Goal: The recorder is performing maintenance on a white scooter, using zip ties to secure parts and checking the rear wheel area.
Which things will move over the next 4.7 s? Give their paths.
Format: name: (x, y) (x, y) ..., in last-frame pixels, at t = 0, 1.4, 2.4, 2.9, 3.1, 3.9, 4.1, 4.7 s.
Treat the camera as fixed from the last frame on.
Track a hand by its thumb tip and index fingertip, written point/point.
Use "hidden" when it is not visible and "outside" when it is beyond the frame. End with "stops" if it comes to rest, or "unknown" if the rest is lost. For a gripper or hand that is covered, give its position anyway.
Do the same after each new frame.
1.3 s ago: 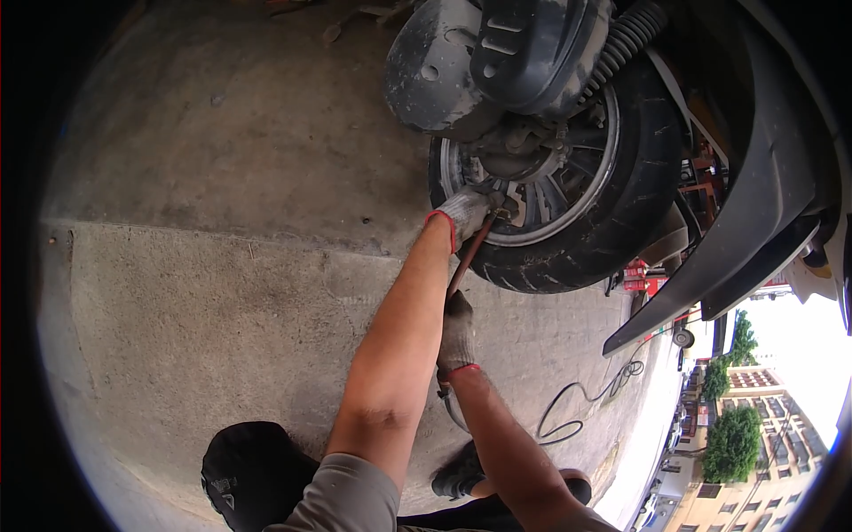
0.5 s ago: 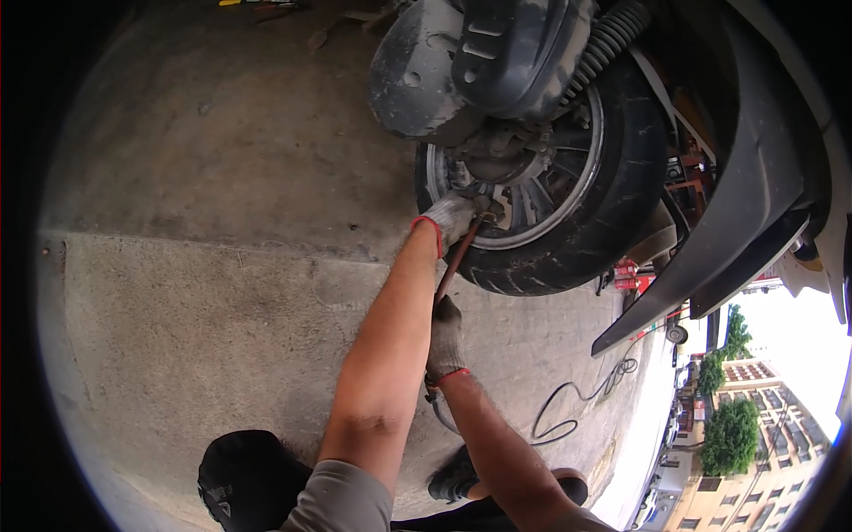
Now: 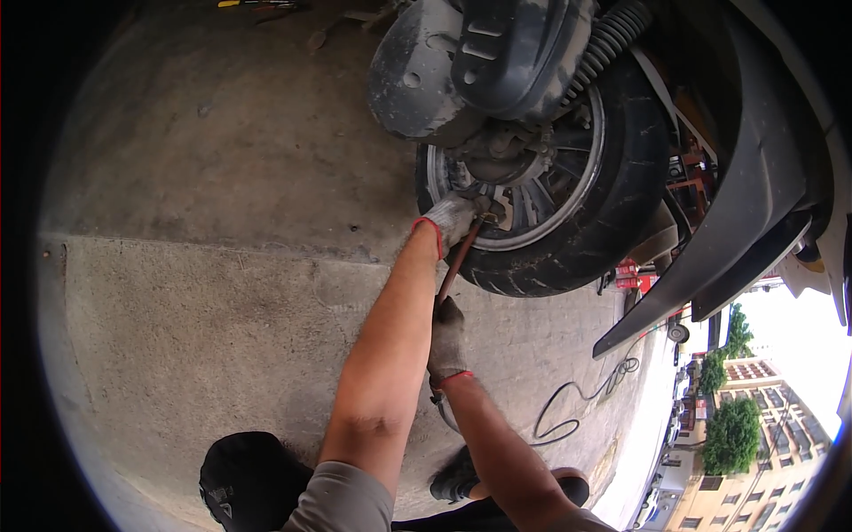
air hose with red end and brass chuck: (455, 263) (454, 265) (441, 293) (439, 440) stops
scooter rear wheel with black tire: (545, 181) (545, 181) (545, 181) (542, 184) (522, 173) (521, 169) (518, 168) (515, 161)
left hand: (490, 201)/(498, 213) (488, 201)/(494, 213) (471, 202)/(475, 204) (505, 242)/(511, 224) (498, 236)/(506, 218) (524, 253)/(502, 213) (530, 264)/(498, 211) (521, 284)/(497, 207)
right hand: (424, 301)/(423, 305) (420, 308)/(425, 307) (416, 344)/(419, 347) (467, 322)/(461, 324) (545, 273)/(530, 260) (539, 261)/(542, 243) stops

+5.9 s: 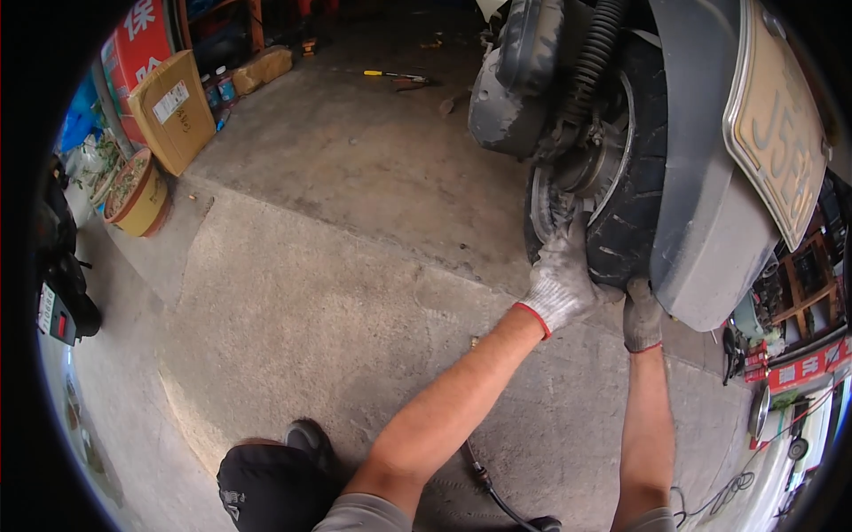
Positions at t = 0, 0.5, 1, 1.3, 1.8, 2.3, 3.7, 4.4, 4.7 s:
scooter rear wheel with black tire: (602, 173) (602, 172) (559, 215) (585, 259) (644, 231) (647, 230) (623, 203) (629, 215) (618, 220)
left hand: (615, 294)/(574, 207) (619, 289)/(576, 206) (612, 291)/(589, 217) (575, 270)/(575, 227) (582, 272)/(575, 230) (581, 276)/(568, 227) (512, 210)/(515, 195) (566, 279)/(556, 220) (571, 280)/(557, 223)
right hand: (632, 280)/(646, 249) (636, 274)/(646, 248) (618, 278)/(623, 255) (598, 251)/(626, 227) (604, 255)/(635, 227) (616, 259)/(637, 230) (649, 215)/(659, 211) (609, 268)/(632, 235) (609, 268)/(635, 238)

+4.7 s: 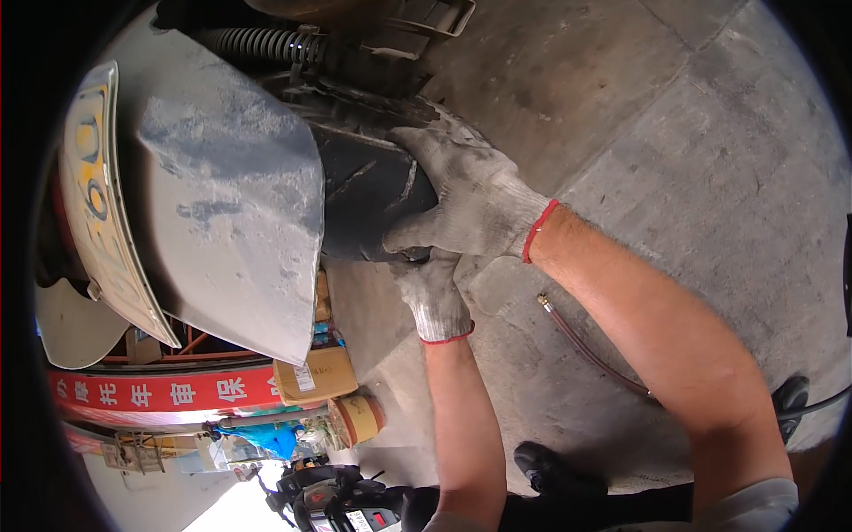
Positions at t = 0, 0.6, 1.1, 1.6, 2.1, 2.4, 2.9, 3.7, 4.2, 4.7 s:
scooter rear wheel with black tire: (373, 173) (381, 188) (384, 191) (388, 192) (388, 190) (389, 190) (384, 190) (372, 187) (368, 157) (364, 150)
left hand: (458, 227)/(402, 214) (466, 216)/(400, 199) (465, 215)/(401, 200) (468, 216)/(403, 200) (463, 212)/(398, 197) (469, 214)/(399, 196) (467, 213)/(401, 199) (455, 223)/(395, 207) (447, 241)/(409, 226) (446, 260)/(412, 243)
right hand: (397, 234)/(404, 138) (395, 236)/(409, 136) (396, 234)/(407, 136) (395, 233)/(405, 136) (400, 228)/(401, 131) (396, 231)/(404, 136) (394, 235)/(403, 138) (396, 232)/(399, 126) (398, 245)/(406, 137) (394, 255)/(405, 140)

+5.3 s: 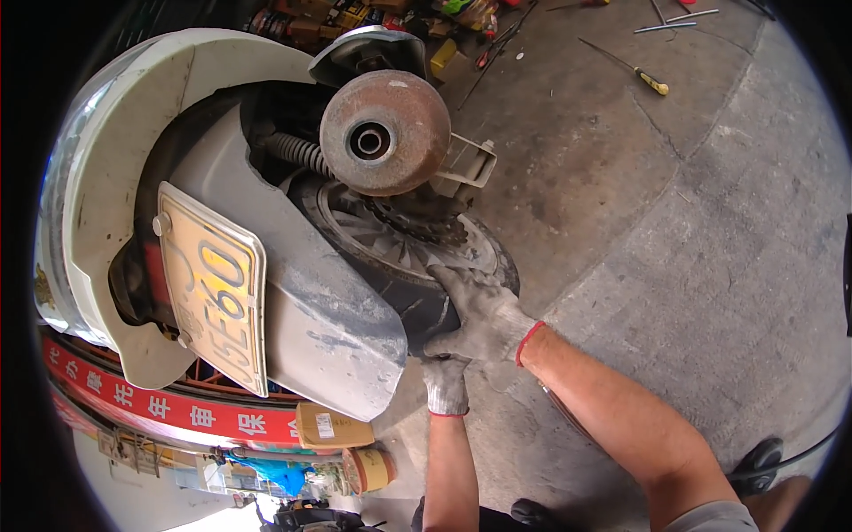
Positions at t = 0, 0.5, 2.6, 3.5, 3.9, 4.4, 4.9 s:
right hand: (435, 346)/(446, 262) (434, 346)/(447, 263) (541, 276)/(550, 245) (675, 240)/(661, 200) stops

